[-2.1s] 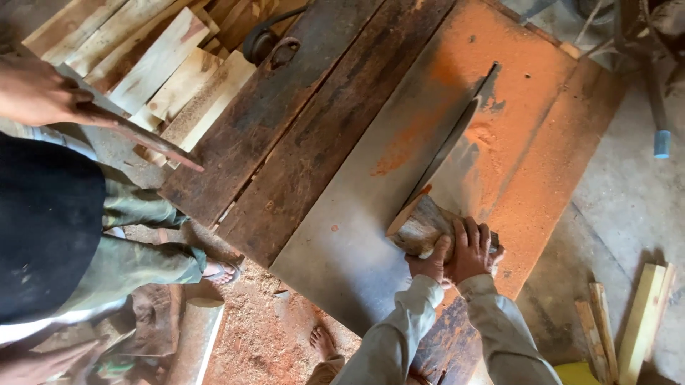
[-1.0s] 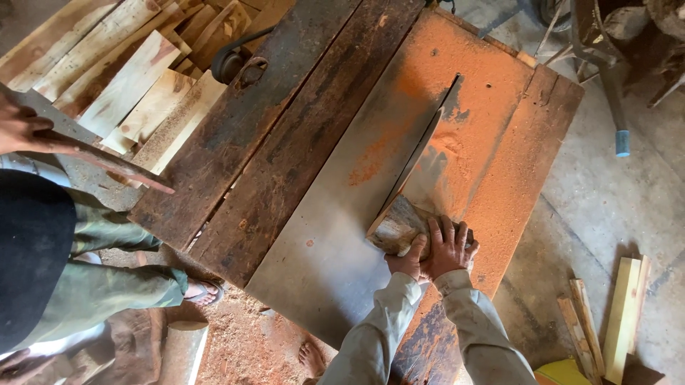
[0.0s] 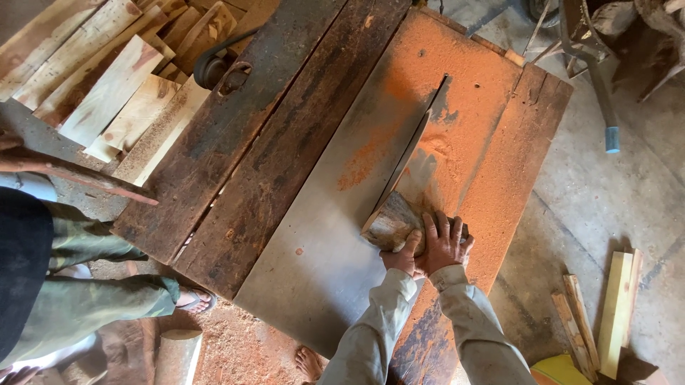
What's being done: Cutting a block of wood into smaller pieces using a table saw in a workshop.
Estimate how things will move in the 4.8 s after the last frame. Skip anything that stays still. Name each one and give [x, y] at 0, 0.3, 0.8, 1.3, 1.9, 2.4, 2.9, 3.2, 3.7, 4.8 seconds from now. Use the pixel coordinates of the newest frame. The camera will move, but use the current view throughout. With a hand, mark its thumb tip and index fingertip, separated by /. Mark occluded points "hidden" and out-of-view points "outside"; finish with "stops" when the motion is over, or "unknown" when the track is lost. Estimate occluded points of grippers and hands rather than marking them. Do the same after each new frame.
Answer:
bark-covered log block: [398, 225] [399, 222] [401, 218] [405, 212] [410, 199] [419, 185] [425, 177] [425, 173] [403, 257] [328, 291]
left hand: [423, 229]/[389, 243] [422, 228]/[388, 243] [424, 222]/[389, 239] [427, 215]/[394, 232] [437, 192]/[401, 216] [448, 179]/[409, 202] [451, 170]/[416, 195] [449, 171]/[414, 197] [417, 263]/[388, 273] [295, 293]/[284, 275]
right hand: [415, 260]/[425, 214] [418, 256]/[426, 212] [418, 253]/[428, 207] [420, 249]/[431, 200] [423, 238]/[434, 186] [425, 223]/[437, 173] [427, 211]/[441, 163] [429, 203]/[441, 158] [404, 287]/[414, 236] [353, 321]/[378, 291]

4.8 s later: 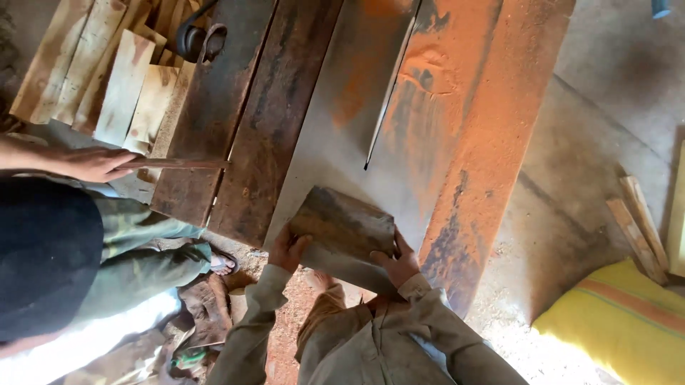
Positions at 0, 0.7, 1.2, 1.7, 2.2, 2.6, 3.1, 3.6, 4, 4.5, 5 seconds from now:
bark-covered log block: [345, 230] [347, 209] [349, 213] [345, 211] [344, 212] [344, 211] [346, 209] [345, 209] [345, 209] [342, 189] [342, 185]
left hand: [314, 236]/[303, 223] [321, 227]/[287, 186] [307, 230]/[333, 177] [295, 226]/[334, 169] [297, 223]/[334, 169] [308, 234]/[314, 168] [348, 234]/[303, 189] [353, 229]/[303, 190] [335, 233]/[303, 188] [319, 208]/[299, 164] [316, 207]/[305, 160]
right hand: [371, 252]/[394, 223] [367, 246]/[401, 222] [363, 243]/[400, 224] [357, 244]/[392, 223] [354, 247]/[389, 226] [356, 246]/[392, 225] [360, 246]/[397, 228] [359, 240]/[395, 225] [359, 237]/[395, 224] [369, 230]/[394, 200] [370, 229]/[389, 188]

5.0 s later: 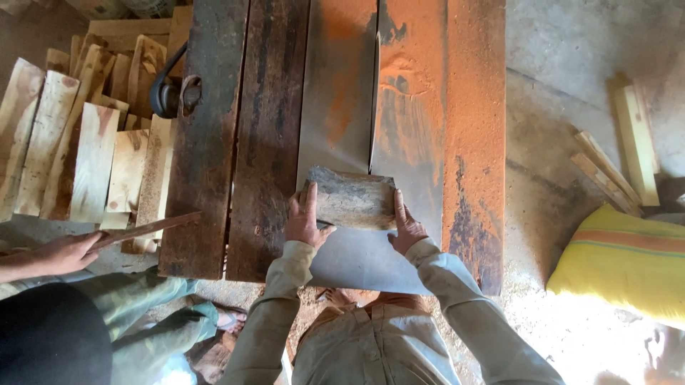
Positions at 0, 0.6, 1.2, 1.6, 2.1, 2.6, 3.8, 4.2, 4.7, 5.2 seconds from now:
bark-covered log block: [352, 199] [353, 199] [352, 197] [354, 196] [353, 191] [355, 188] [356, 177] [357, 175] [357, 173] [357, 167]
left hand: [333, 227]/[314, 183] [329, 226]/[315, 180] [318, 221]/[320, 181] [328, 221]/[320, 181] [330, 217]/[321, 176] [332, 213]/[321, 170] [337, 204]/[323, 159] [333, 201]/[328, 158] [344, 202]/[344, 162] [344, 195]/[344, 155]
right hand: [388, 234]/[397, 190] [388, 233]/[397, 185] [390, 231]/[399, 182] [389, 230]/[401, 180] [390, 226]/[399, 175] [390, 223]/[399, 172] [392, 212]/[402, 160] [391, 211]/[401, 159] [392, 208]/[402, 157] [393, 202]/[402, 151]

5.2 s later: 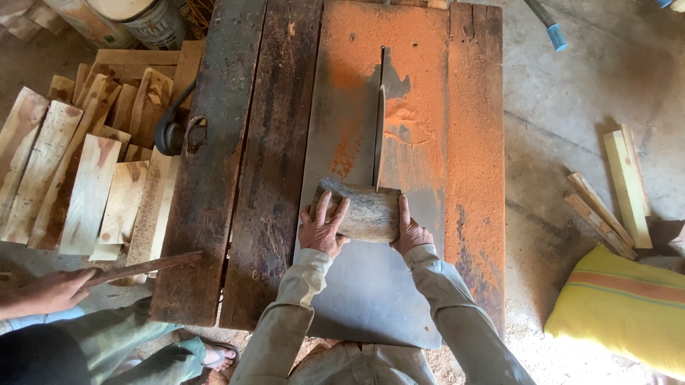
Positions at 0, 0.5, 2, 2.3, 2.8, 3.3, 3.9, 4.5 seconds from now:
bark-covered log block: [359, 212] [358, 206] [356, 186] [354, 178] [345, 174] [325, 229] [325, 284] [333, 276]
short faceted log slice: hidden hidden hidden hidden [389, 171] [410, 243] [411, 344] [223, 313]
left hand: [345, 240]/[347, 201] [345, 233]/[347, 194] [344, 209]/[347, 169] [344, 201]/[345, 161] [334, 191]/[346, 137] [315, 256]/[313, 206] [338, 343]/[322, 322] [221, 323]/[216, 318]
right hand: [394, 247]/[404, 198] [394, 240]/[404, 191] [393, 216]/[402, 167] [392, 208]/[403, 158] [395, 203]/[397, 139] [417, 273]/[422, 214] [428, 358]/[436, 310] [354, 359]/[359, 333]

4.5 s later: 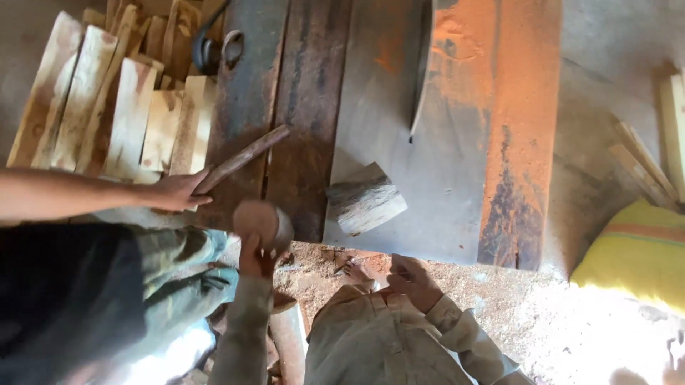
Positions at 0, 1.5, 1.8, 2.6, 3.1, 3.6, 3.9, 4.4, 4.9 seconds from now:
bark-covered log block: [366, 200] [457, 186] [451, 192] [443, 156] [443, 149] [443, 145] [443, 141] [443, 130] [444, 123]
left hand: [261, 232]/[256, 230] [456, 228]/[428, 224] [451, 214]/[435, 221] [451, 164]/[442, 186] [450, 155]/[440, 181] [450, 148]/[438, 177] [449, 145]/[444, 169] [450, 133]/[450, 153] [464, 129]/[448, 156]
right hand: [386, 276]/[390, 255] [478, 217]/[514, 183] [457, 222]/[487, 176] [449, 186]/[471, 138] [449, 179]/[471, 131] [449, 171]/[470, 126] [449, 168]/[471, 121] [448, 156]/[472, 111] [476, 96]/[471, 78]

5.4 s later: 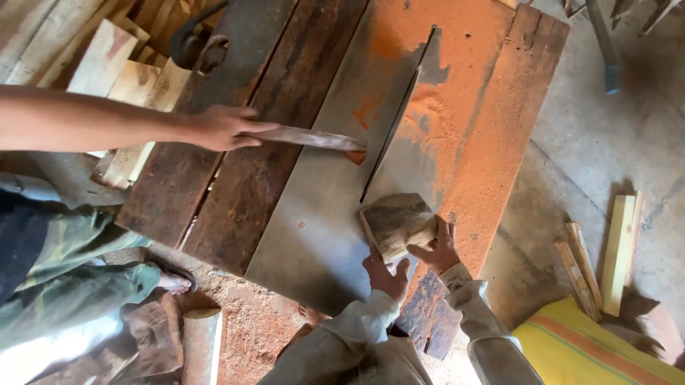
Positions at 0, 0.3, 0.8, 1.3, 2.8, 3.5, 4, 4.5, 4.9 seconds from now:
bark-covered log block: [398, 225] [395, 230] [396, 225] [398, 214] [406, 192] [412, 178] [420, 197] [391, 259] [387, 233]
left hand: [405, 258]/[370, 244] [389, 262]/[376, 263] [376, 244]/[387, 250] [380, 231]/[392, 233] [390, 204]/[399, 211] [394, 188]/[398, 198] [409, 197]/[403, 214] [394, 281]/[369, 274] [383, 249]/[375, 257]
right hand: [407, 248]/[433, 217] [387, 256]/[432, 214] [374, 258]/[423, 212] [376, 249]/[422, 197] [385, 228]/[432, 176] [390, 211]/[435, 161] [392, 227]/[442, 186] [383, 293]/[420, 246] [378, 261]/[415, 223]

